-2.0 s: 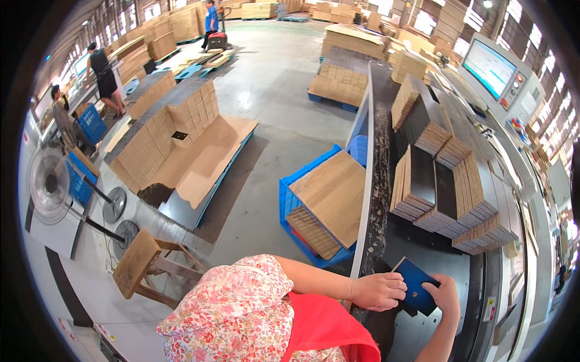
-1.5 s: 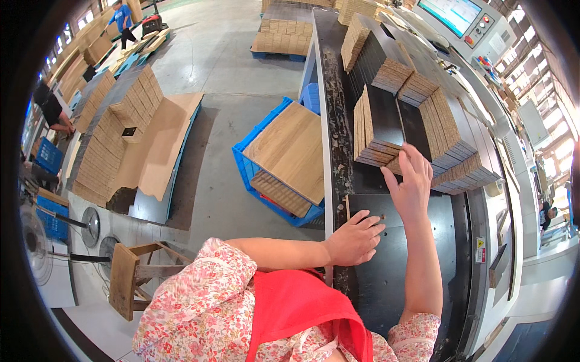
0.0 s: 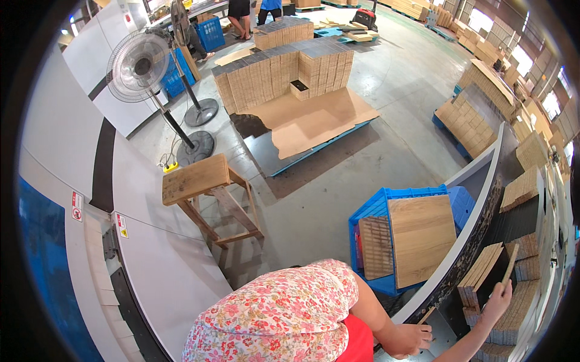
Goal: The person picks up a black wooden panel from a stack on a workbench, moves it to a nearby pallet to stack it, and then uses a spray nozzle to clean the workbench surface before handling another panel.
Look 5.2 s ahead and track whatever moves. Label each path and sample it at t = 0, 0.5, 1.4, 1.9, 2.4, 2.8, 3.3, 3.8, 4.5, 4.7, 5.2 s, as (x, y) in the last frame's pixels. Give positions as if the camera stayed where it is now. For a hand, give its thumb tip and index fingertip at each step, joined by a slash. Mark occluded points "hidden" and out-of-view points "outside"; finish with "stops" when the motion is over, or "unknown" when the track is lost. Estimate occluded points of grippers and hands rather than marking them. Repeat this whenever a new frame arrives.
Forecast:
black wooden panel with two drilled holes: (439, 327) (438, 328) (449, 304) (450, 301) (450, 301) (450, 300) (449, 299) (450, 312) stops
plain black wooden panel: (510, 266) (492, 315) (461, 330) (464, 329) (464, 327) (462, 326) (459, 330) (461, 354) (463, 338) hidden hidden
left hand: (406, 358)/(410, 353) (406, 358)/(411, 353) (434, 334)/(435, 333) (433, 330)/(433, 328) (433, 333)/(434, 329) (433, 333)/(435, 330) (436, 329)/(437, 328) (416, 360)/(418, 354) outside outside outside
right hand: (501, 284)/(510, 279) (487, 337)/(484, 330) (431, 347)/(448, 336) (421, 359)/(431, 356) (420, 347)/(429, 342) (419, 343)/(428, 337) (416, 339)/(426, 333) (403, 311)/(405, 301) (406, 315)/(409, 306) (406, 316)/(409, 308) (408, 320)/(411, 312)

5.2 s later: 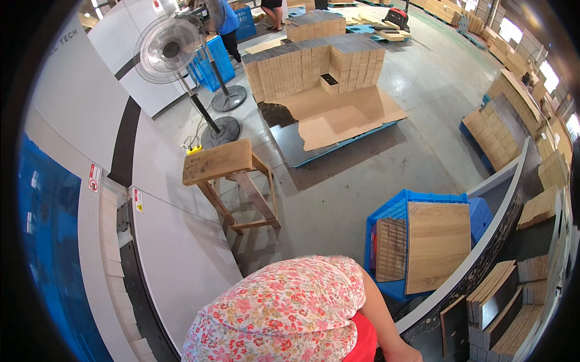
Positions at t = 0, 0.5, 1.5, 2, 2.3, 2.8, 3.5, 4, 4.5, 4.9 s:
left hand: outside outside (419, 360)/(425, 356) (416, 357)/(424, 355) (412, 356)/(422, 357) (421, 353)/(429, 349) (419, 359)/(441, 340) stops
right hand: (411, 328)/(415, 320) (412, 332)/(416, 325) outside/(391, 361) outside/(391, 358) (381, 361)/(388, 354) (385, 358)/(392, 349) (380, 357)/(391, 350) stops

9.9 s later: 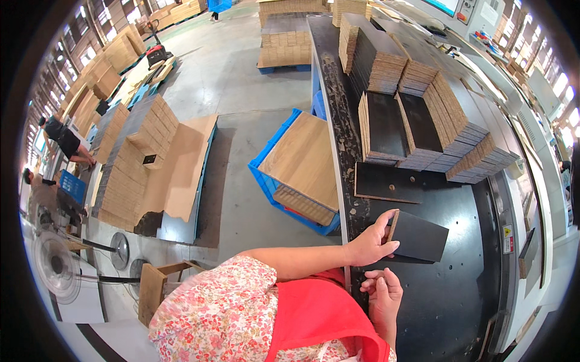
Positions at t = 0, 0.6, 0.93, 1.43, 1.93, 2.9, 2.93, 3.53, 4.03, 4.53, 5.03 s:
plain black wooden panel: (420, 237) (450, 241) (456, 252) (463, 250) (462, 263) (459, 314) (457, 320) (475, 341) (483, 349) (485, 348) hidden
black wooden panel with two drilled holes: hidden (508, 280) (500, 287) (480, 276) (419, 280) (440, 293) (440, 294) (442, 285) (441, 271) (445, 267) (423, 264)
left hand: (397, 244)/(399, 211) (385, 232)/(387, 202) (386, 233)/(386, 203) (387, 225)/(390, 200) (402, 241)/(406, 209) (371, 278)/(390, 268) (367, 281)/(387, 271) (372, 263)/(391, 256) (377, 245)/(392, 242) (381, 242)/(396, 237) (390, 251)/(405, 243)
right hand: (381, 279)/(384, 265) (414, 274)/(414, 272) (477, 289)/(486, 288) (461, 294)/(468, 288) (399, 292)/(402, 287) (436, 306)/(443, 301) (436, 313)/(443, 309) (463, 337)/(467, 338) (478, 351)/(476, 351) (479, 342)/(477, 353) (488, 331)/(486, 344)

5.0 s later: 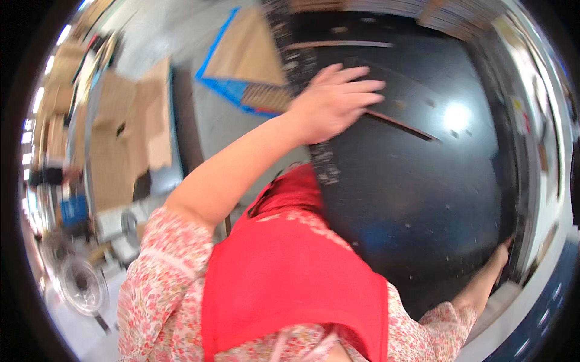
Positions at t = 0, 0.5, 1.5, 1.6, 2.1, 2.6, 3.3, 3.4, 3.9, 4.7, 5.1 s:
plain black wooden panel: hidden hidden (512, 248) (510, 249) (525, 256) hidden hidden hidden hidden hidden hidden
black wooden panel with two drilled holes: (399, 104) (391, 93) (395, 96) (394, 96) (405, 105) (458, 209) (504, 269) (503, 268) (512, 247) (504, 261) (504, 267)
left hand: (358, 110)/(376, 97) (372, 104)/(385, 101) (358, 114)/(375, 97) (359, 113)/(374, 87) (370, 123)/(375, 75) (408, 198)/(452, 158) (359, 133)/(376, 118) (361, 133)/(376, 118) (362, 136)/(376, 125) stops
right hand: (510, 230)/(508, 247) (519, 227)/(518, 243) (506, 233)/(501, 247) (504, 235)/(499, 249) (449, 182)/(447, 174) (465, 214)/(460, 207) (501, 266)/(497, 271) (500, 267)/(497, 272) (502, 261)/(504, 261) (505, 263)/(505, 264) (502, 268)/(501, 269)

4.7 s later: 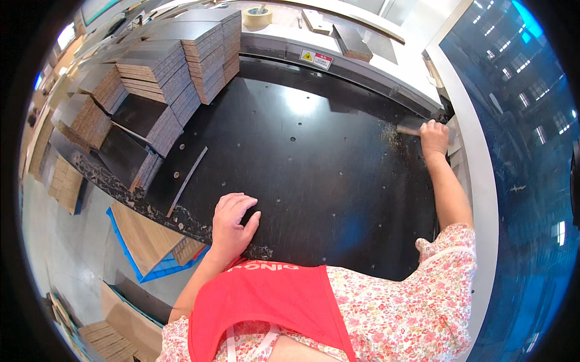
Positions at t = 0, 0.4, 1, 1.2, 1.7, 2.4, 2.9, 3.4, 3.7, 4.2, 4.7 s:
black wooden panel with two drilled holes: (176, 176) (176, 176) (176, 176) (176, 176) (176, 176) (176, 176) (176, 176) (176, 176) (176, 176) (193, 178) (197, 174)
black wooden panel with two drilled holes: (424, 129) (429, 131) (429, 136) (442, 119) (429, 128) (259, 141) (189, 171) (177, 174) (177, 170) (177, 172) (181, 169)
left hand: (256, 214)/(254, 202) (256, 216)/(254, 203) (256, 216)/(254, 204) (257, 215)/(255, 203) (257, 216)/(255, 203) (276, 229)/(274, 219) (278, 230)/(274, 221) (277, 228)/(271, 222) (276, 227)/(271, 220) (185, 201)/(149, 194) (185, 197)/(153, 192)
right hand: (426, 129)/(427, 129) (429, 134)/(429, 134) (434, 139)/(434, 139) (436, 128)/(439, 128) (425, 138)/(428, 136) (274, 136)/(269, 144) (193, 171)/(197, 176) (186, 183)/(190, 191) (190, 180)/(190, 184) (225, 155)/(219, 142) (221, 150)/(216, 137)

